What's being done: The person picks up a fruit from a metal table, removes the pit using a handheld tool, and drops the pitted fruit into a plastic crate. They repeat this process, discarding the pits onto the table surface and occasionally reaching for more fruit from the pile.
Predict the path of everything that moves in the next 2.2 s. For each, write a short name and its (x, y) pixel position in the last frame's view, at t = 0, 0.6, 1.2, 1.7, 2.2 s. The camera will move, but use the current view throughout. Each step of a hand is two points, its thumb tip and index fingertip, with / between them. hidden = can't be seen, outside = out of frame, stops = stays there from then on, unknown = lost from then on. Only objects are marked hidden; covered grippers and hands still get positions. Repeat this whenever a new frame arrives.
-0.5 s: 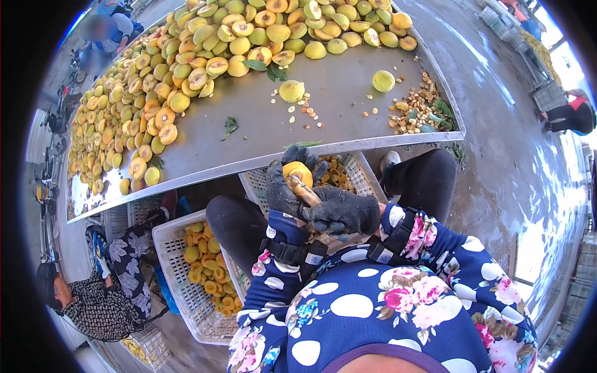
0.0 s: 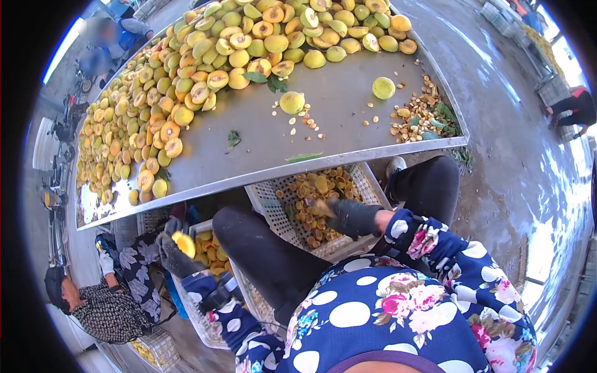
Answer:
yellow-green peach half: (292, 103) (297, 100) (292, 133) (298, 165) (300, 177)
wooden-handled pitting tool: (323, 208) (334, 195) (349, 176) (347, 140) (317, 176)
left hand: (171, 229)/(175, 221) (299, 107)/(304, 90) (264, 115)/(294, 103) (265, 147)/(305, 134) (272, 157)/(309, 145)
right hand: (332, 223)/(327, 213) (355, 230)/(350, 224) (353, 202)/(342, 185) (350, 164)/(349, 160) (327, 191)/(327, 182)

